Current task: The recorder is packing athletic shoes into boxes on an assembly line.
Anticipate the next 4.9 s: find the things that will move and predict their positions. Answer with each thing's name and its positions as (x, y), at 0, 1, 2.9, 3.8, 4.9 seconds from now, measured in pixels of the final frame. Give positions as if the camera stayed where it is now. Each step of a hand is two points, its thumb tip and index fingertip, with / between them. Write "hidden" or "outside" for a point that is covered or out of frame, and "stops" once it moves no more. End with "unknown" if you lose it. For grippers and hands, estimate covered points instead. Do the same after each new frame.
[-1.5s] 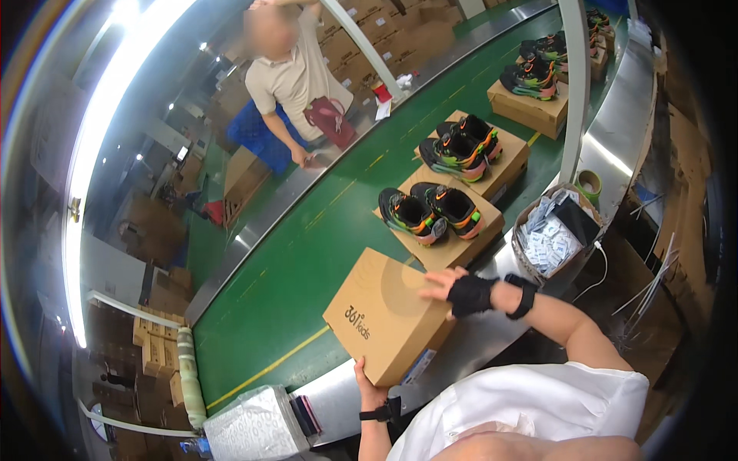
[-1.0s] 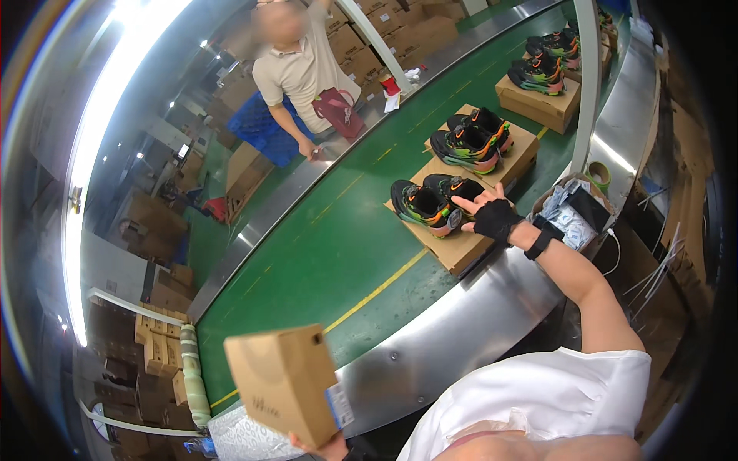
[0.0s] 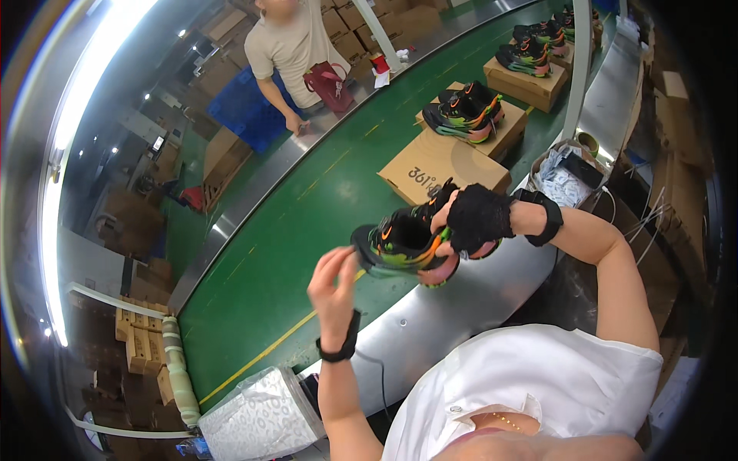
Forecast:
brown 361 kids shoe box: (444, 173) (444, 173) (414, 192) (412, 194) (403, 218)
black sneaker with neon trim: (401, 251) (414, 299) (435, 331) stops
black sneaker with neon trim: (436, 219) (430, 249) (447, 300) stops
left hand: (353, 263)/(351, 255) (407, 249)/(408, 238) (423, 255)/(417, 259) (377, 151)/(370, 142) (443, 273)/(434, 271)
right hand: (446, 247)/(441, 228) (448, 295)/(442, 287) (507, 168)/(506, 168) (544, 162)/(545, 161) (481, 188)/(480, 169)

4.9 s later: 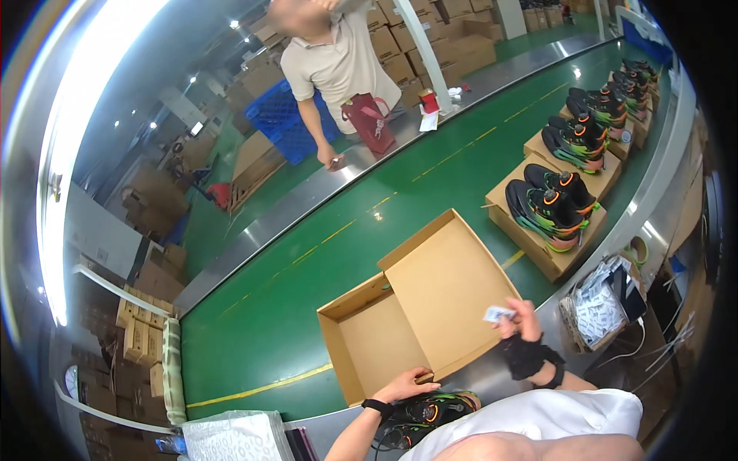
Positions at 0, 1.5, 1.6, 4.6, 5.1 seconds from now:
brown 361 kids shoe box: (413, 311) (412, 322) (413, 322) (405, 328) (405, 328)
small white desiccant packet: (498, 315) (360, 379) stops
right hand: (500, 323)/(505, 303) (456, 372)/(450, 355) (455, 372)/(450, 355) unknown

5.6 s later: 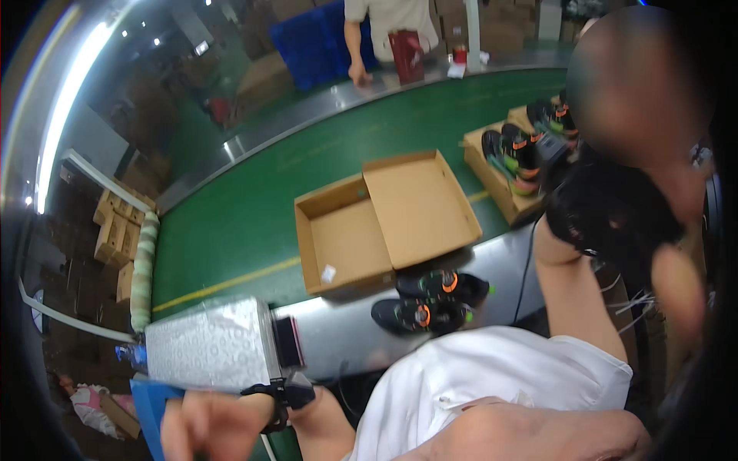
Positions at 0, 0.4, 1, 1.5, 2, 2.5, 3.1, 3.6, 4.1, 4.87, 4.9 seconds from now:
brown 361 kids shoe box: (381, 224) (377, 228) (375, 223) (337, 243) stops
black sneaker with neon trim: (421, 316) (421, 316) (421, 316) (421, 316) (421, 316) (421, 316) (413, 315) (338, 228) (327, 247) (332, 230) (330, 233)
white patterned tissue sheet: hidden (215, 345) (224, 337) (283, 247) (416, 180) (416, 188) (408, 197) (330, 215) (292, 203) (347, 229) (344, 226)
left hand: outside/(187, 460) (242, 335)/(241, 343) (207, 333)/(210, 337) (299, 207)/(302, 202) (326, 263)/(305, 249) (291, 246)/(312, 259) (292, 247)/(302, 246) (277, 262)/(280, 259) (260, 256)/(268, 257) (259, 274)/(265, 281) (260, 273)/(266, 279)

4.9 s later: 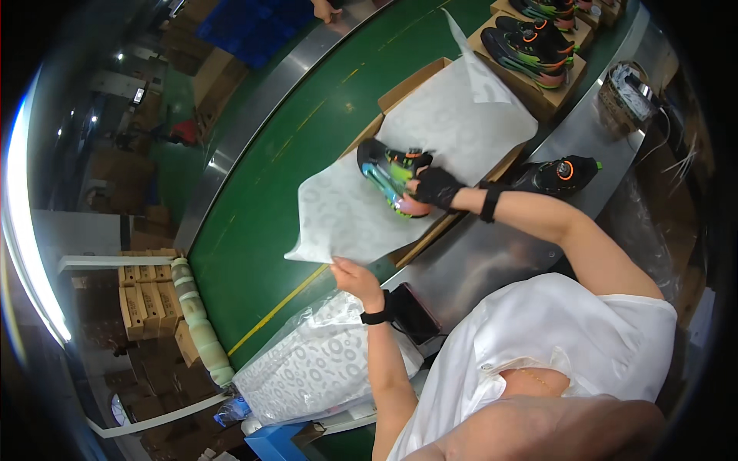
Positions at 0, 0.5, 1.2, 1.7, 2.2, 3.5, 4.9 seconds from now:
brown 361 kids shoe box: (429, 227) (429, 227) (429, 227) (429, 227) (429, 227) (454, 171) (369, 347)
black sneaker with neon trim: (557, 175) (557, 175) (554, 177) (464, 178) (387, 195) hidden hidden
black sneaker with neon trim: (524, 56) (524, 56) (524, 56) (524, 56) (524, 56) (524, 56) (495, 80)
black sneaker with neon trim: (537, 35) (537, 35) (537, 35) (537, 35) (537, 35) (537, 35) (505, 56)
white patterned tissue sheet: (413, 159) (413, 144) (418, 152) (417, 151) (417, 151) hidden hidden
left hand: (339, 261)/(347, 265) (381, 209)/(371, 195) (410, 178)/(392, 171) (455, 233)/(422, 202) (392, 194)/(410, 210) (406, 207)/(414, 202) (401, 410)/(387, 378)
right hand: (407, 199)/(413, 191) (423, 163)/(428, 146) (561, 179)/(564, 156) (449, 212)/(436, 193) (460, 204)/(460, 212) (480, 222)/(460, 204) (529, 79)/(530, 70)

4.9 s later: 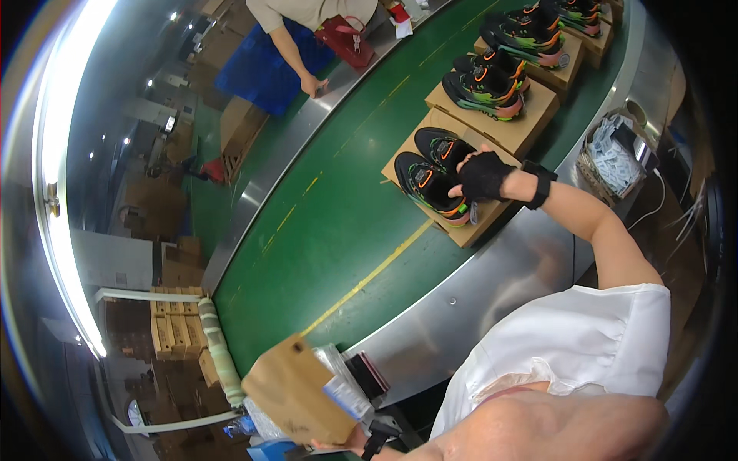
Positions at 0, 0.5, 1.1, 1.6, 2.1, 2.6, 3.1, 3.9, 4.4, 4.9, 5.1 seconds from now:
brown 361 kids shoe box: (302, 394) outside hidden hidden hidden hidden hidden hidden hidden hidden hidden
brown 361 kids shoe box: (455, 196) (455, 196) (455, 196) (455, 196) (455, 196) (455, 196) (440, 196) (489, 137) (465, 142) (463, 168) (463, 168)
black sneaker with neon trim: (431, 189) (429, 223) (452, 318) (454, 315) (422, 321) (425, 331) stops
black sneaker with neon trim: (450, 154) (436, 183) (460, 284) (467, 283) (451, 291) (447, 305) (455, 311) stops
left hand: (314, 435)/(318, 415) (326, 432)/(333, 421) (451, 316)/(444, 307) (460, 336)/(454, 329) (397, 310)/(398, 305) (417, 342)/(411, 331) (421, 235)/(422, 239) (489, 174)/(464, 164) (447, 173)/(434, 171) (411, 249)/(396, 250) (463, 287)/(444, 259)
right hand: (455, 196)/(466, 177) (463, 212)/(465, 195) (465, 315)/(470, 303) (481, 301)/(473, 292) (427, 274)/(427, 267) (453, 323)/(448, 315) (521, 135)/(526, 139) (544, 157)/(543, 130) (521, 173)/(517, 134) (586, 145)/(587, 138) (596, 161)/(595, 153)

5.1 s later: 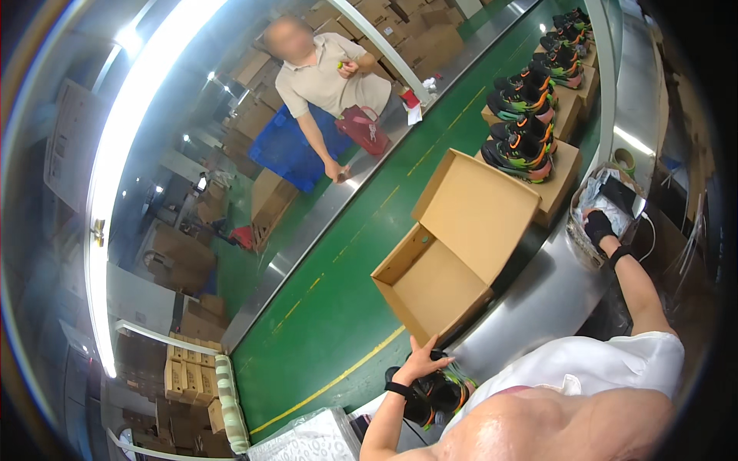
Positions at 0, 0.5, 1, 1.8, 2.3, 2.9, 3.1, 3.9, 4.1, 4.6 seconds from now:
brown 361 kids shoe box: (452, 254) (456, 254) (451, 259) (451, 259) (451, 259) (448, 259) (434, 278) (417, 300) stops
black sneaker with neon trim: (413, 399) (413, 399) (421, 400) (422, 383) (482, 367) (533, 311) stops
black sneaker with neon trim: (444, 386) (444, 386) (444, 386) (440, 365) (535, 300) (559, 282) stops
small white desiccant packet: hidden hidden (472, 249) (411, 273) stops
white patterned tissue sheet: hidden hidden hidden hidden hidden hidden hidden (318, 446) (318, 445) (290, 435)
left hand: (450, 360)/(435, 335) (446, 349)/(435, 339) (420, 379)/(409, 367) (422, 405)/(407, 392) (468, 386)/(467, 366) (444, 336)/(437, 332) (430, 354)/(425, 351) (341, 436)/(338, 440) (340, 435)/(340, 439) (267, 443)/(272, 443)
right hand: (586, 224)/(585, 216) (589, 204)/(586, 199) (489, 255)/(481, 238) (447, 380)/(446, 370) (546, 305)/(541, 287) (576, 286)/(565, 266) (579, 278)/(567, 257) (433, 356)/(431, 353) (434, 356)/(432, 354) (432, 371)/(418, 357)

